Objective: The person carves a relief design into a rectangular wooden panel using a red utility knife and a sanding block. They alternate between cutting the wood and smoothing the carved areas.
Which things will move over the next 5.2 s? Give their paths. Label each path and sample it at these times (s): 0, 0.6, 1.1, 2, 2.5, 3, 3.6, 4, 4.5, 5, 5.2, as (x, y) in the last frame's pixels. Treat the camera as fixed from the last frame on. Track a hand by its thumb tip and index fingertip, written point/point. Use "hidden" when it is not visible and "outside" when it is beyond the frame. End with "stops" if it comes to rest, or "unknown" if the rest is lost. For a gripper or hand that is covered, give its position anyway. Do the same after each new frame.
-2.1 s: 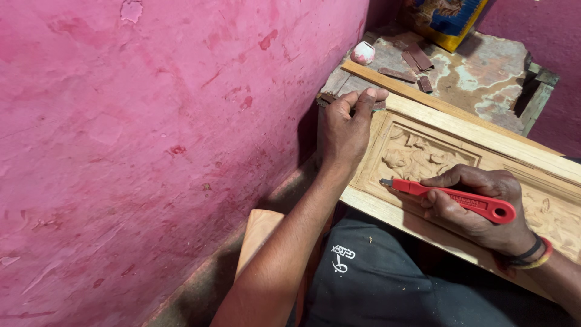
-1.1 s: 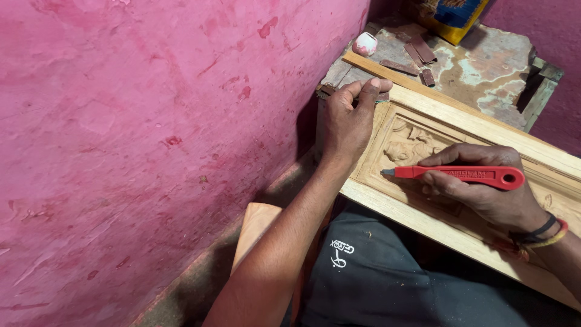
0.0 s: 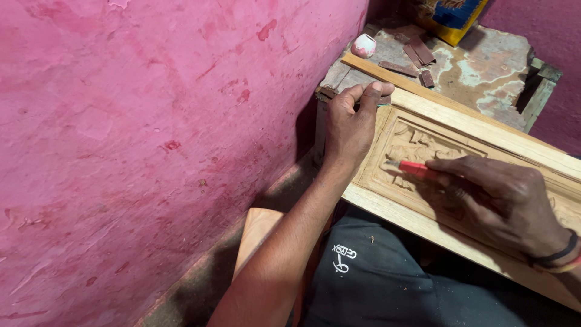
red utility knife: (430, 172) (437, 182) (437, 180) (438, 184) (438, 184) (437, 180) (437, 180) (439, 180) (438, 180) (441, 184) (437, 180)
right hand: (454, 188)/(440, 168) (434, 190)/(435, 173) (435, 187)/(435, 172) (433, 191)/(431, 175) (433, 192)/(432, 176) (432, 187)/(434, 172) stops

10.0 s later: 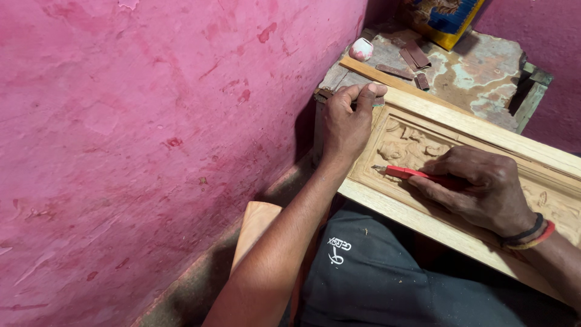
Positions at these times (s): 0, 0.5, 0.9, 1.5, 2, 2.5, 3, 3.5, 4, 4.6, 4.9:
red utility knife: (425, 176) (429, 179) (431, 178) (461, 149) (462, 147) (440, 157) (441, 168) (343, 128) (341, 114) (347, 110) (349, 106)
small folded sandpaper piece: (378, 101) (377, 101) (378, 100) (379, 100) (401, 107) (426, 122) (452, 138) (476, 148) (459, 151) (461, 150) (414, 158)
carved wooden panel: (478, 189) (479, 189) (479, 187) (480, 188) (479, 187) (479, 187) (479, 187) (471, 187) (464, 170) stops
left hand: (375, 84)/(381, 90) (372, 85)/(379, 90) (373, 85)/(380, 91) (377, 87)/(381, 89) (393, 106)/(401, 102) (443, 124)/(422, 128) (445, 132)/(440, 142) (334, 78)/(345, 87) (354, 97)/(346, 112) (363, 100)/(347, 120) (364, 98)/(350, 114)
right hand: (422, 185)/(427, 171) (422, 188)/(426, 173) (424, 187)/(430, 171) (465, 149)/(463, 154) (465, 143)/(463, 126) (450, 161)/(447, 134) (461, 145)/(454, 123) (502, 130)/(483, 137) (482, 136)/(459, 140) (453, 157)/(448, 142) (420, 170)/(415, 153)

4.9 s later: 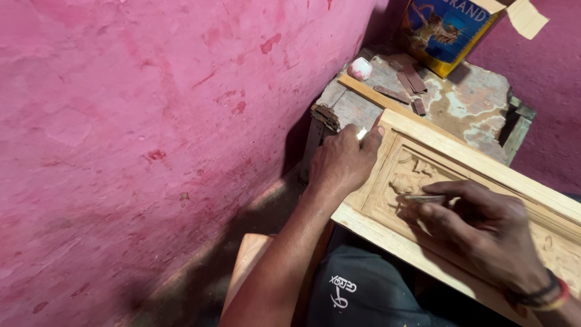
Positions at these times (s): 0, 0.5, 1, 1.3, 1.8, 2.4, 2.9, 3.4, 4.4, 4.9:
red utility knife: (360, 136) (364, 143) (309, 192) stops
small folded sandpaper piece: (425, 198) (445, 197) (417, 204) (409, 203) (407, 199) (408, 204) (394, 215) (390, 214) (395, 223) (427, 205)
left hand: (379, 131)/(358, 143) (397, 149)/(359, 147) (404, 159)/(357, 139) (404, 160)/(357, 144) (405, 159)/(357, 154) stops
right hand: (431, 213)/(426, 193) (445, 205)/(438, 192) (428, 210)/(420, 191) (407, 211)/(402, 190) (410, 205)/(404, 189) (426, 210)/(425, 200) (409, 217)/(404, 206) (404, 220)/(399, 211) (407, 219)/(398, 214) (443, 197)/(430, 188)

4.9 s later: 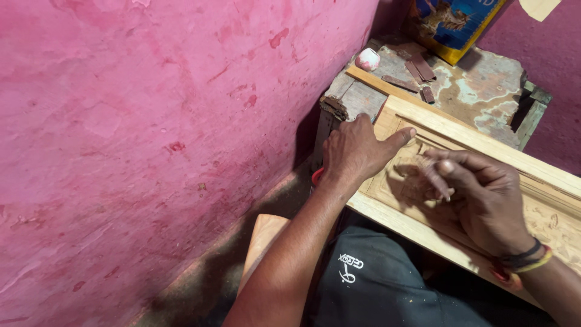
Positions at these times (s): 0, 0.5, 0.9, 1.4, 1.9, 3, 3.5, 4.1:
small folded sandpaper piece: (435, 178) (433, 168) (414, 176) (406, 175) (404, 185) (437, 160) (406, 164) (397, 170)
right hand: (450, 168)/(437, 161) (440, 170)/(432, 168) (415, 188)/(404, 175) (410, 188)/(400, 180) (407, 195)/(395, 188) (453, 159)/(432, 145) (413, 173)/(407, 165) (409, 181)/(406, 181)

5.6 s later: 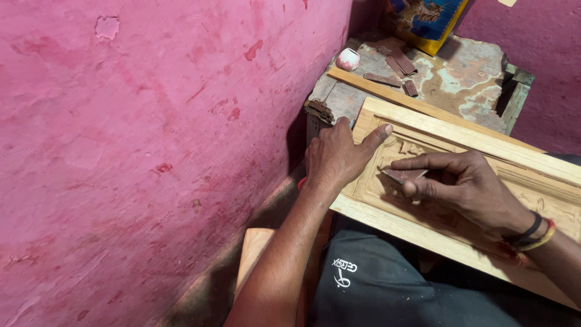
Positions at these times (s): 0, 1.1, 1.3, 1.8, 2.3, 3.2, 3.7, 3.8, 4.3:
small folded sandpaper piece: (404, 175) (392, 173) (397, 176) (407, 164) (383, 179) (381, 182) (380, 186) (381, 190) (379, 183)
right hand: (415, 187)/(399, 170) (394, 185)/(387, 179) (394, 189)/(388, 183) (416, 170)/(408, 162) (394, 181)/(386, 178) (390, 179)/(385, 177) (390, 187)/(383, 188) stops

